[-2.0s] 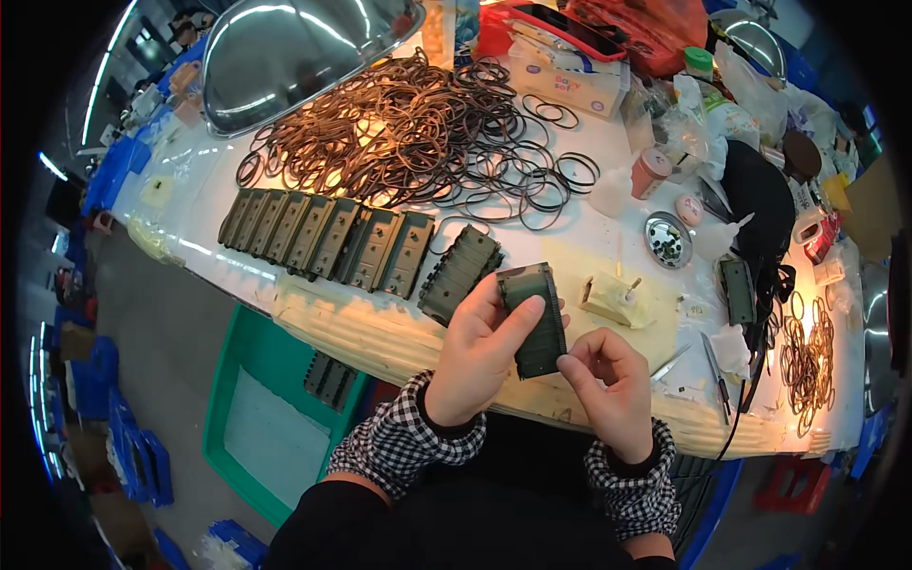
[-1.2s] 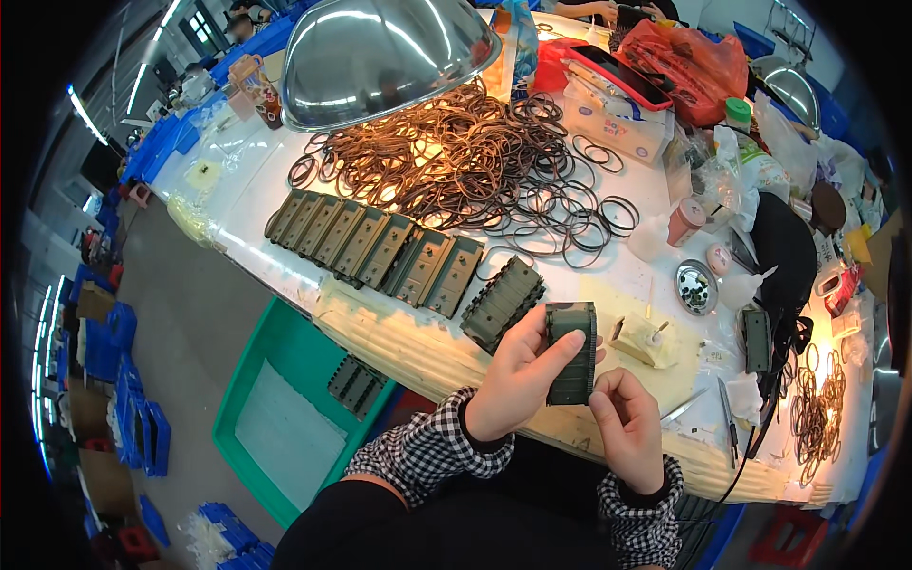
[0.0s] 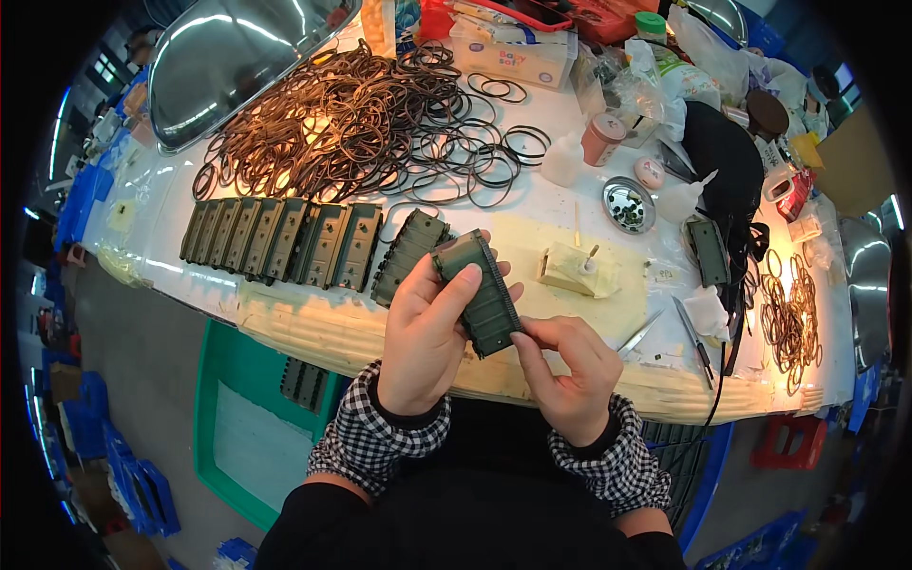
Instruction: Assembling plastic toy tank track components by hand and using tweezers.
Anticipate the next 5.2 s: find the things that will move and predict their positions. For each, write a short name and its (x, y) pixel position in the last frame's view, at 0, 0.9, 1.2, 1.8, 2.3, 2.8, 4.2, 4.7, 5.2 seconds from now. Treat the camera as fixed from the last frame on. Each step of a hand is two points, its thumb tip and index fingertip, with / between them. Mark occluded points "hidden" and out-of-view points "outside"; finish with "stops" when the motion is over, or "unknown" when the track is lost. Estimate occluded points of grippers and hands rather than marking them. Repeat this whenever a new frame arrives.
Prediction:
dark green toy tank hull: (479, 294) (477, 292) (478, 290) (469, 295) (410, 285) (410, 306) (418, 309) (422, 310) (410, 305)
left hand: (471, 270)/(485, 240) (471, 266)/(483, 234) (473, 265)/(486, 233) (462, 268)/(478, 242) (388, 263)/(408, 230) (400, 293)/(423, 261) (408, 298)/(436, 266) (411, 301)/(436, 268) (391, 288)/(423, 253)
right hand: (519, 339)/(530, 326) (516, 343)/(523, 326) (516, 342)/(524, 325) (506, 353)/(515, 333) (444, 166)/(451, 149) (389, 91)/(400, 89) (403, 58)/(416, 58) (420, 25)/(433, 24) (437, 33)/(442, 26)

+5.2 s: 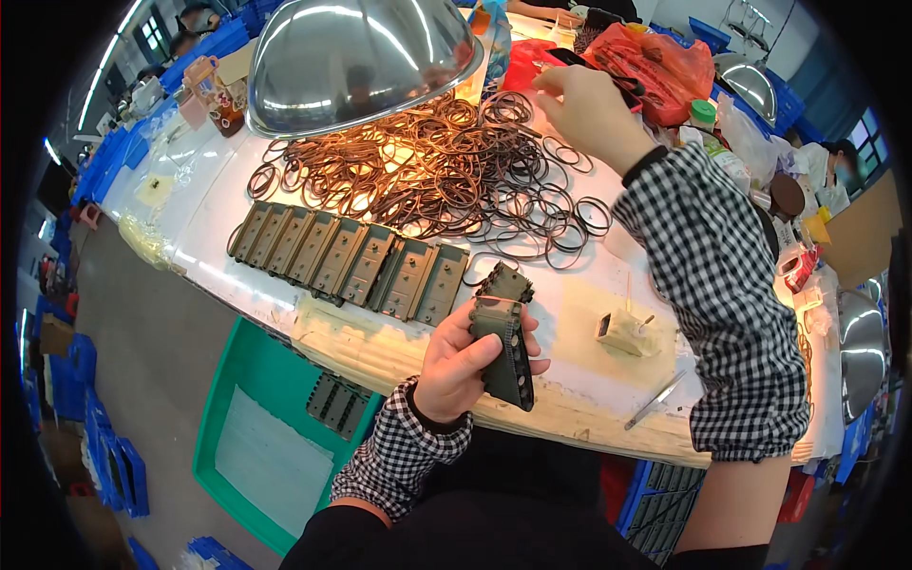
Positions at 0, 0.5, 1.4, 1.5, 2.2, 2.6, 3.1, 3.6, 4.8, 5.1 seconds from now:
dark green toy tank hull: (503, 353) (492, 361) (470, 347) (505, 368) (548, 385) (532, 376) (512, 369) (541, 368) (568, 391) (567, 404)
black rubber track loop: hidden hidden (550, 243) (564, 305) (586, 348) (572, 333) (550, 322) (567, 316) (572, 332) (592, 345)
left hand: (492, 337)/(515, 309) (478, 353)/(504, 324) (440, 326)/(478, 285) (483, 348)/(524, 308) (543, 382)/(573, 349) (529, 378)/(549, 333) (504, 366)/(516, 312) (545, 375)/(565, 332) (554, 391)/(595, 367) (546, 411)/(595, 387)
right hand: (535, 103)/(538, 96) (411, 172)/(407, 166) (568, 217)/(566, 209) (593, 286)/(590, 269) (626, 321)/(628, 295) (815, 381)/(819, 363) (798, 420)/(800, 420) (798, 422)/(793, 417) (659, 375)/(635, 359) (599, 368)/(589, 365)

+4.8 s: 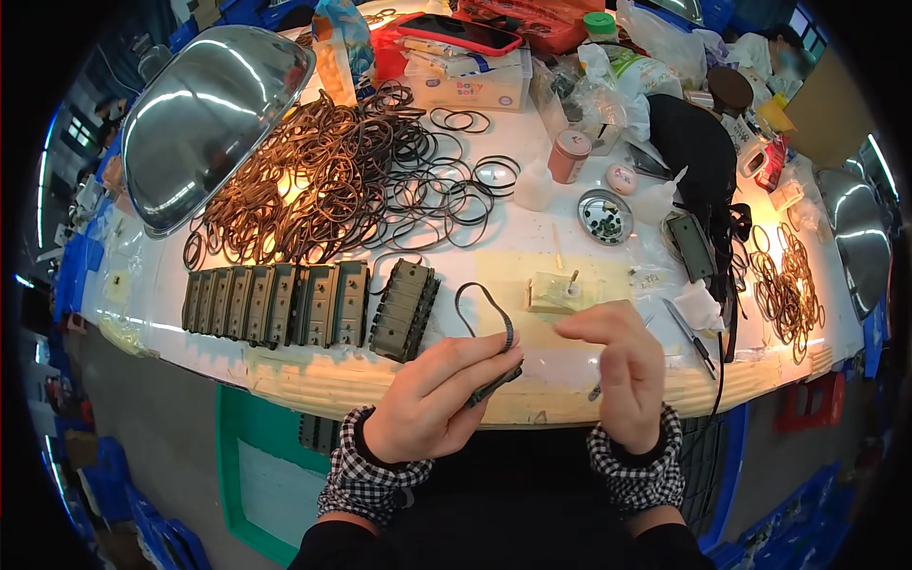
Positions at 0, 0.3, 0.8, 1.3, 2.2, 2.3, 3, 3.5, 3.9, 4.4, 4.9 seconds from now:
dark green toy tank hull: (494, 382) (502, 394) (446, 393) (426, 354) (471, 339) (475, 340) (404, 321) (494, 344) stops
black rubber track loop: (484, 315) (513, 324) (491, 331) (523, 314) (532, 304) (532, 304) (530, 316) (515, 323) (510, 323) (516, 315) (521, 316)
left hand: (485, 383)/(516, 351) (485, 404)/(526, 371) (432, 393)/(474, 323) (390, 329)/(426, 292) (426, 306)/(480, 284) (434, 310)/(480, 288) (376, 300)/(395, 268) (505, 353)/(483, 293) (513, 356)/(482, 292) (508, 355)/(483, 290) (471, 342)/(503, 303)
right hand: (599, 344)/(569, 328) (522, 350)/(513, 348) (516, 365)/(504, 364) (547, 330)/(527, 323) (561, 317)/(548, 306) (560, 317)/(550, 306) (551, 318)/(543, 308) (535, 326)/(523, 315) (526, 341)/(523, 330) (516, 348)/(522, 338) (502, 373)/(491, 342)

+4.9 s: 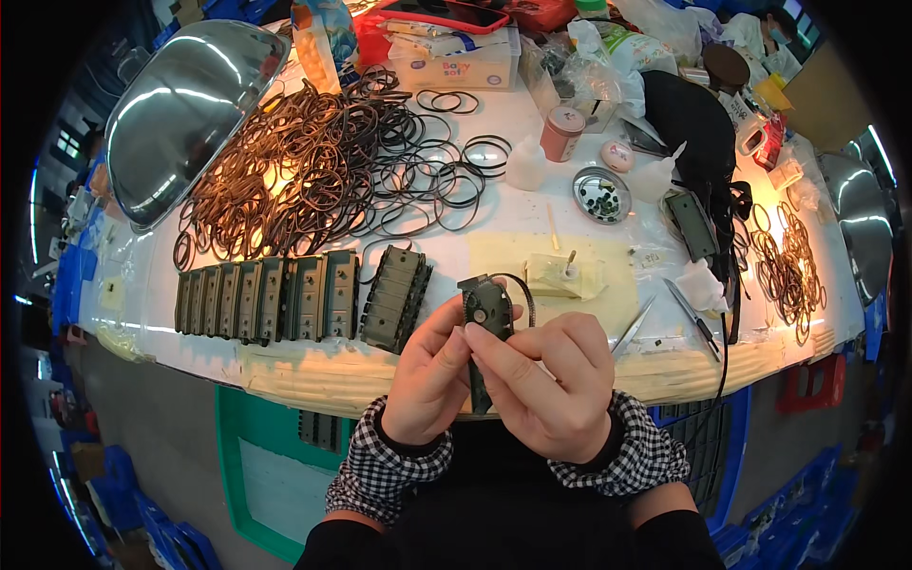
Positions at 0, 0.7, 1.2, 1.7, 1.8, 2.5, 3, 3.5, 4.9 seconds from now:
dark green toy tank hull: (484, 335) (464, 313) (468, 318) (484, 333) (484, 334) (482, 322) (494, 332) (475, 315) (477, 317)
black rubber track loop: (513, 301) (496, 289) (505, 299) (505, 278) (505, 279) (525, 289) (525, 280) (517, 285) (518, 288)
left hand: (462, 330)/(495, 288) (495, 339)/(440, 264) (494, 342)/(445, 274) (467, 330)/(481, 279) (469, 331)/(482, 280) (501, 348)/(459, 269) (501, 353)/(476, 275) (501, 346)/(445, 268) (504, 342)/(447, 273)
right hand: (497, 362)/(482, 330) (500, 330)/(505, 322) (515, 328)/(523, 322) (486, 345)/(501, 318) (486, 345)/(501, 318) (508, 327)/(525, 323) (516, 316)/(528, 301) (510, 318)/(517, 304) (509, 327)/(522, 315)

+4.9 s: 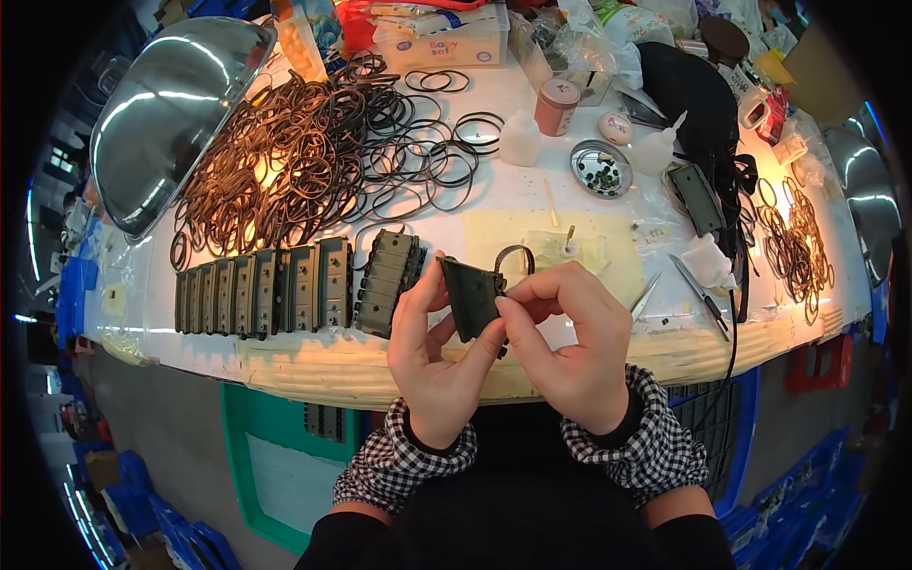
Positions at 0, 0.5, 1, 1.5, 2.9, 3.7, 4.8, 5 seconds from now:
dark green toy tank hull: (473, 299) (497, 312) (503, 331) (507, 344) (488, 301) (501, 361) (509, 374) (508, 373)
black rubber track loop: (514, 268) (533, 267) (529, 354) (527, 359) (505, 262) (543, 335) (541, 368) (540, 368)
left hand: (503, 325)/(441, 255) (513, 335)/(479, 258) (503, 325)/(521, 290) (501, 336)/(532, 306) (472, 292)/(483, 254) (503, 332)/(543, 313) (513, 336)/(551, 320) (515, 338)/(547, 313)
right hand: (507, 309)/(520, 296) (537, 309)/(542, 295) (530, 304)/(519, 292) (542, 318)/(531, 305) (507, 330)/(518, 310) (530, 312)/(521, 293) (544, 331)/(541, 316) (543, 331)/(544, 317)

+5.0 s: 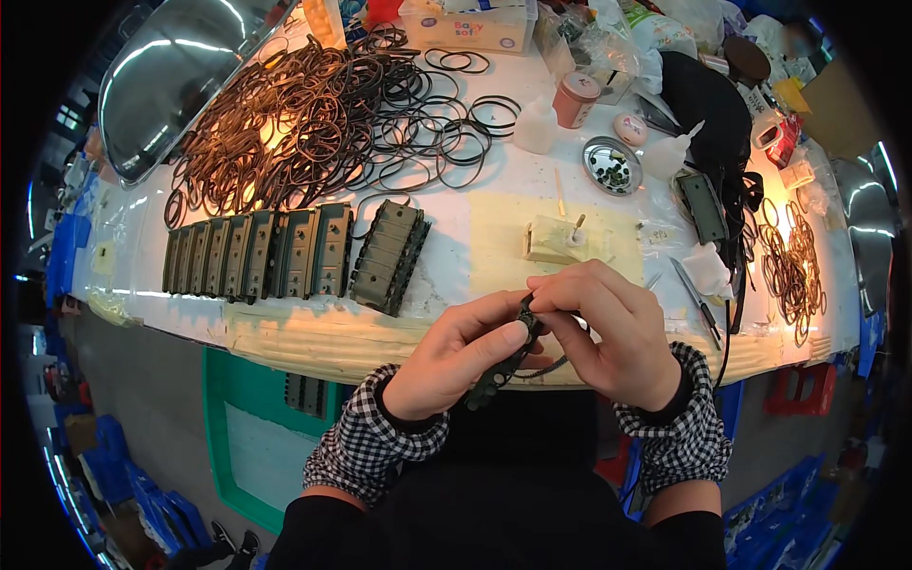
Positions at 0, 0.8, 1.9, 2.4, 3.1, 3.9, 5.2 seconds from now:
dark green toy tank hull: (506, 356) (504, 335) (492, 287) (493, 289) (513, 352) (498, 357) (503, 337)
black rubber track loop: (539, 353) (535, 339) (512, 256) (508, 264) (549, 349) (533, 359) (540, 334)
left hand: (517, 321)/(549, 300) (520, 312)/(542, 289) (477, 262)/(486, 230) (481, 268)/(497, 244) (516, 310)/(545, 297) (490, 309)/(525, 298) (508, 295)/(536, 278)
right hand: (545, 316)/(549, 301) (541, 307)/(541, 285) (508, 326)/(514, 308) (503, 328)/(510, 323) (535, 296)/(532, 276) (523, 304)/(524, 287) (532, 295)/(538, 279)

